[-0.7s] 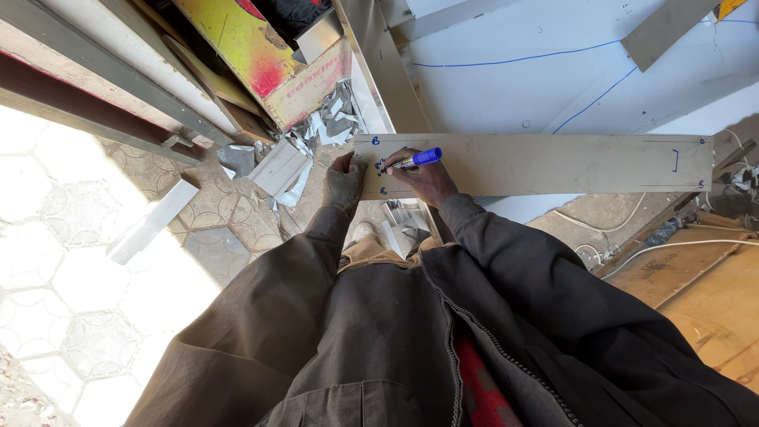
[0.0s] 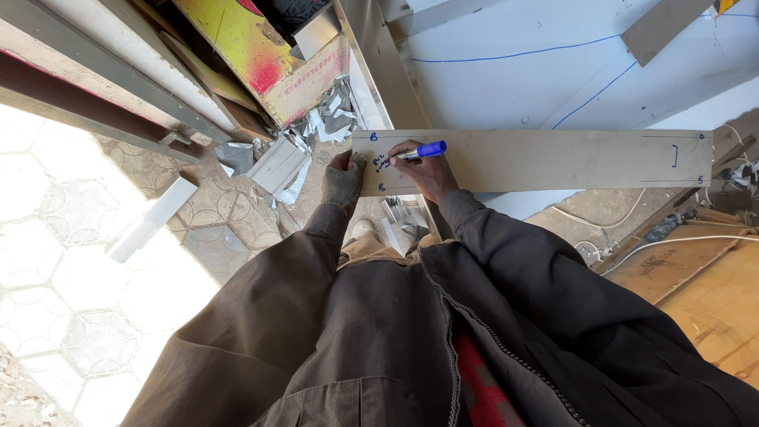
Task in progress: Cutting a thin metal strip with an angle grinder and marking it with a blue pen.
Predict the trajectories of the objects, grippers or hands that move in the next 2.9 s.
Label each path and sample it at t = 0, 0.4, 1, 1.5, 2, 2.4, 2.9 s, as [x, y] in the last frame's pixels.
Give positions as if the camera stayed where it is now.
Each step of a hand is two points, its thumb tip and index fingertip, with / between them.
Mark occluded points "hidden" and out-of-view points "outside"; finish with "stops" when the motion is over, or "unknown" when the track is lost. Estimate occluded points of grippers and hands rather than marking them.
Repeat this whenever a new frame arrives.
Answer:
blue marker pen: [408, 154] [421, 154] [416, 162] [457, 153] [508, 141] [584, 90] [554, 99]
blue marker cap: [433, 148] [447, 153] [464, 126] [483, 94] [511, 58] [503, 82] [487, 90]
left hand: [358, 155]/[360, 151] [360, 157]/[361, 152] [411, 115]/[418, 98] [491, 98]/[495, 91] [510, 45]/[526, 26] [501, 63]/[504, 46] [481, 70]/[496, 72]
right hand: [391, 162]/[393, 158] [402, 160]/[403, 154] [405, 166]/[412, 178] [472, 127]/[467, 130] [527, 102]/[496, 113] [628, 88]/[608, 86] [581, 108]/[577, 104]

